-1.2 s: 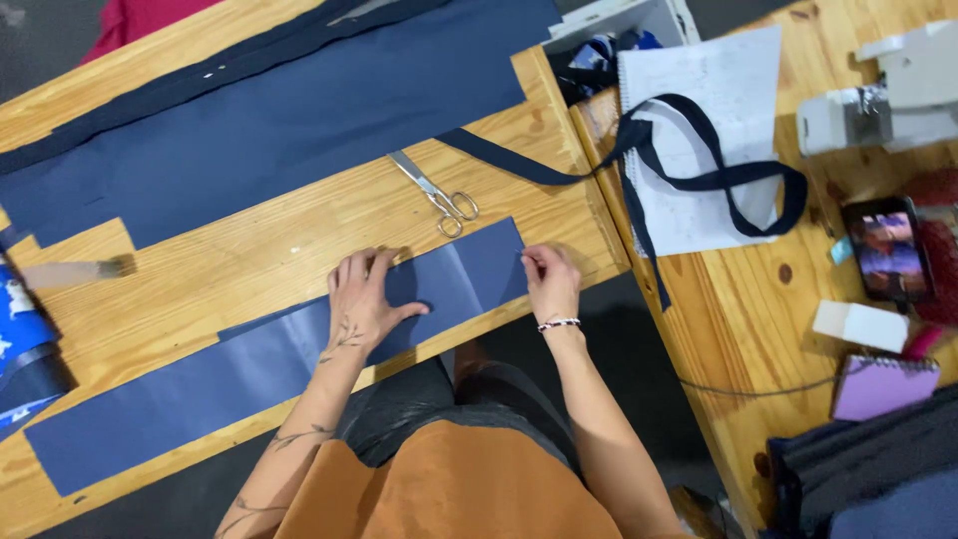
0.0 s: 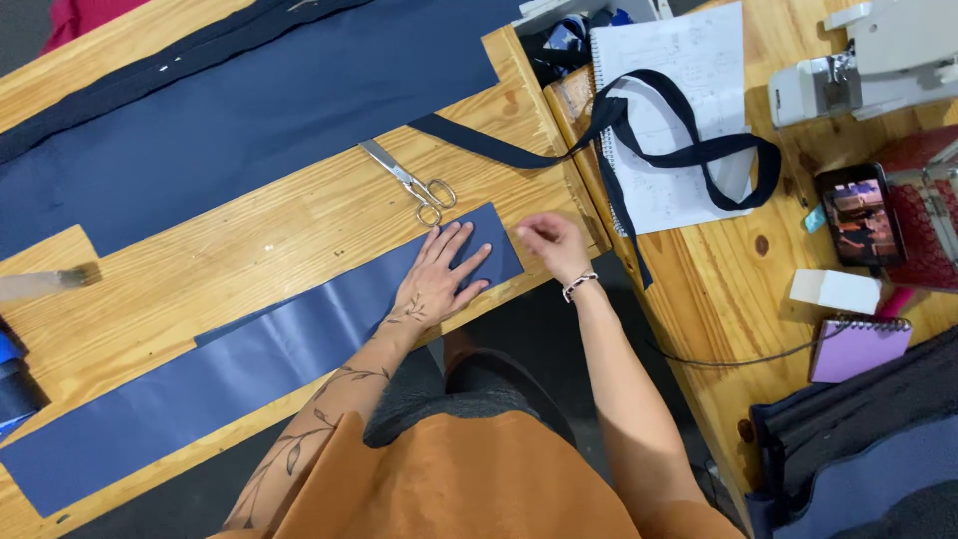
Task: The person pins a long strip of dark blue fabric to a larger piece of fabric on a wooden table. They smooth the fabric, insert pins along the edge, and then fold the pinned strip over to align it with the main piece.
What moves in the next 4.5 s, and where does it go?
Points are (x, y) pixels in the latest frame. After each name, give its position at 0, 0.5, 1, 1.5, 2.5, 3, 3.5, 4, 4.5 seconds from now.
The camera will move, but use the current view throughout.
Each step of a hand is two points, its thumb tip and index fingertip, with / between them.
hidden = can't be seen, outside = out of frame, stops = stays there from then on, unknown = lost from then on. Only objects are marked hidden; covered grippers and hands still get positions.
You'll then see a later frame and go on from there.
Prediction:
small metal sewing pin: (522, 226) (552, 230) (546, 230) (506, 233) (497, 236) (494, 229) (490, 220) stops
left hand: (487, 281)/(492, 246) (486, 281)/(489, 246) (487, 279)/(491, 245) (489, 282)/(491, 247) (473, 253)/(483, 218) (469, 250)/(482, 218) (469, 251)/(484, 220) (474, 256)/(484, 222) (458, 311)/(458, 264)
right hand: (519, 232)/(519, 223) (552, 234)/(555, 229) (547, 233)/(549, 230) (507, 237)/(509, 234) (499, 244)/(501, 238) (498, 238)/(496, 236) (494, 230)/(494, 227) (499, 232)/(500, 224) (501, 254)/(492, 225)

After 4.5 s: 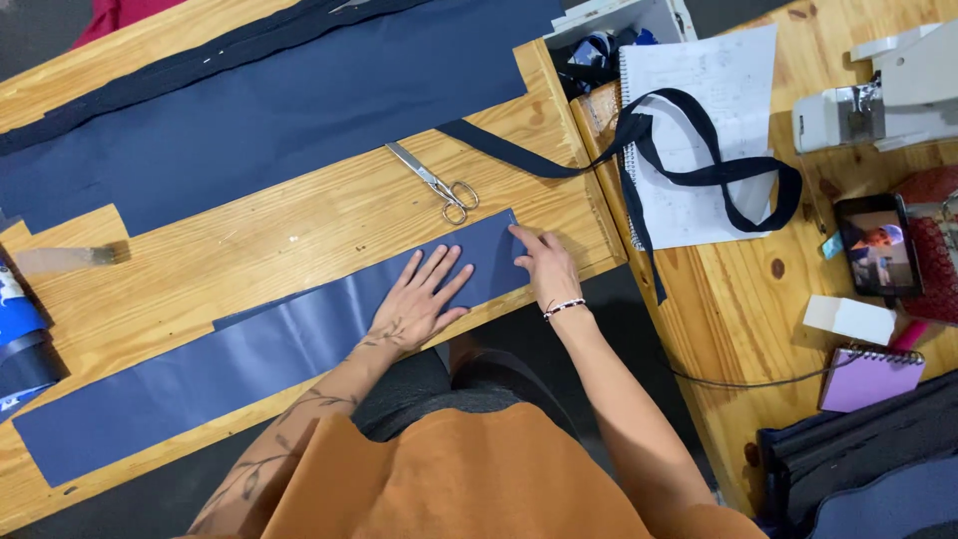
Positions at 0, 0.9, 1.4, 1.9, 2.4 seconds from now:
small metal sewing pin: hidden hidden (701, 315) (550, 278) (535, 279)
left hand: (471, 311)/(474, 265) (512, 282)/(526, 264) stops
right hand: (516, 259)/(509, 230) (630, 269)/(632, 259) (700, 311)/(706, 314) (554, 282)/(554, 276) (535, 282)/(536, 280)

